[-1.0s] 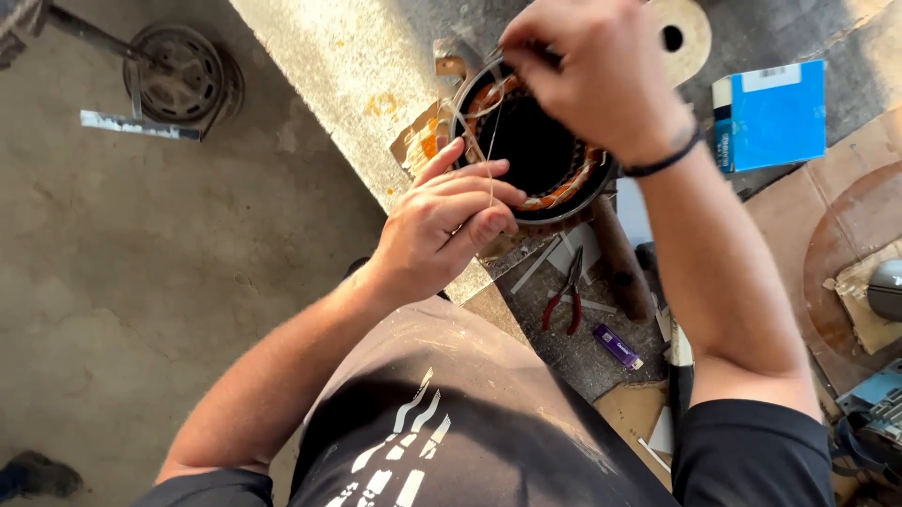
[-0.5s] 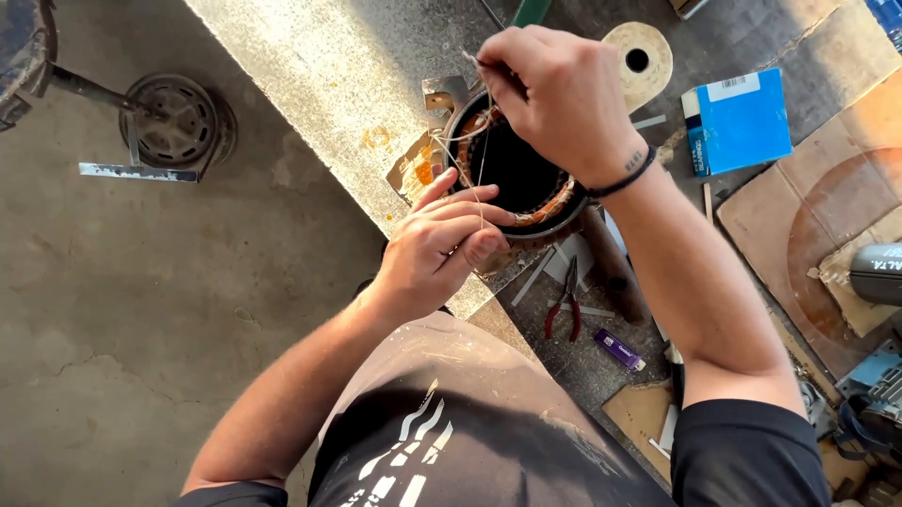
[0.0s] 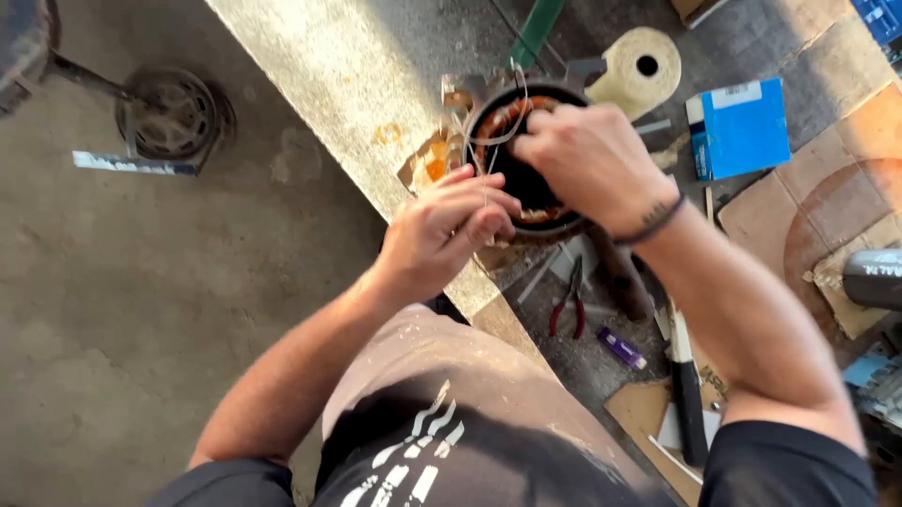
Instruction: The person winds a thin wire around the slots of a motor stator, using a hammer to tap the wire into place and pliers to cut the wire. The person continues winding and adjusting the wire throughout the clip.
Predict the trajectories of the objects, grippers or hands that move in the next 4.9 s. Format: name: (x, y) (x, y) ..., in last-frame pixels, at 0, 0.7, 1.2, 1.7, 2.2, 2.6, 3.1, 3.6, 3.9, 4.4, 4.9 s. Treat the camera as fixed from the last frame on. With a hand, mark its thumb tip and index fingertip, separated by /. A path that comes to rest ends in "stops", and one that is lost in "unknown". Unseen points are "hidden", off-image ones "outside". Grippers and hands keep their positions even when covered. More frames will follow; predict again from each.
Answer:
thin white lacing string: (492, 155) (539, 147) (546, 158) (544, 169) (611, 367) (589, 279) (589, 18) (640, 156) (599, 174) (574, 125) (543, 84)
left hand: (505, 212)/(507, 233) (551, 232)/(592, 191) (535, 232)/(582, 199) (502, 225)/(507, 237) outside (555, 259)/(570, 253) (567, 56)/(555, 96) (560, 116)/(566, 137) (559, 132)/(532, 138) (551, 111)/(540, 125) (527, 124)/(555, 121)
right hand: (543, 148)/(537, 163) (564, 186)/(563, 207) (524, 203)/(502, 199) (537, 229)/(525, 235) (556, 341)/(507, 259) (668, 392)/(604, 407) outside (897, 187)/(736, 275) (609, 329)/(594, 323) (579, 192)/(532, 191) (572, 15)/(542, 95)

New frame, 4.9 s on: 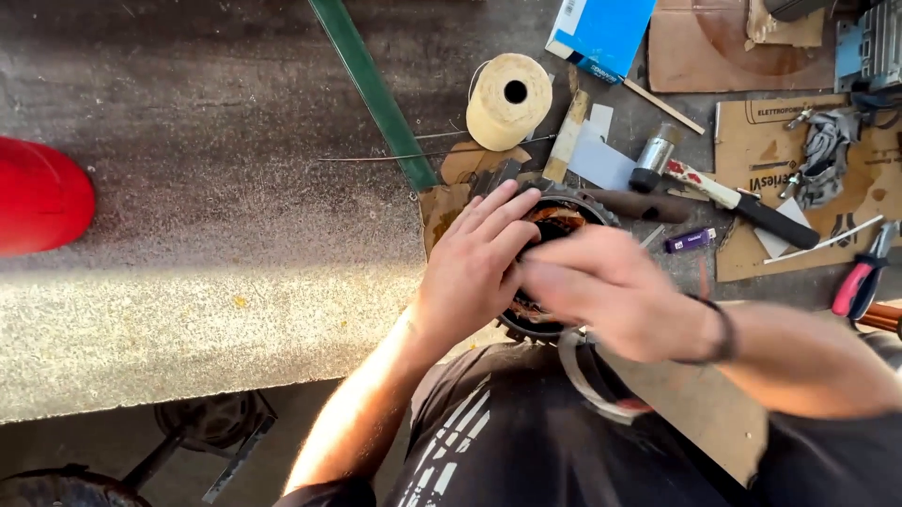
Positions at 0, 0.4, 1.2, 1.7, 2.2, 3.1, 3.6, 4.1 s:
thin white lacing string: (521, 261) (541, 270) (701, 239) (630, 149) (608, 314) (577, 299) (588, 317) hidden
purple lighter: (691, 241) (691, 241) (691, 241) (698, 229) (629, 295) (533, 256) stops
left hand: (514, 257)/(532, 239) (514, 256)/(528, 250) (584, 270)/(596, 280) (609, 165)/(609, 191) (646, 258)/(658, 272) (659, 211)/(664, 227) (679, 228)/(673, 245) unknown
right hand: (531, 262)/(571, 321) (566, 275)/(615, 335) outside/(899, 237) (690, 234)/(712, 215) (615, 285)/(586, 273) (543, 251)/(539, 251) (540, 252)/(536, 250) (543, 253)/(531, 241)

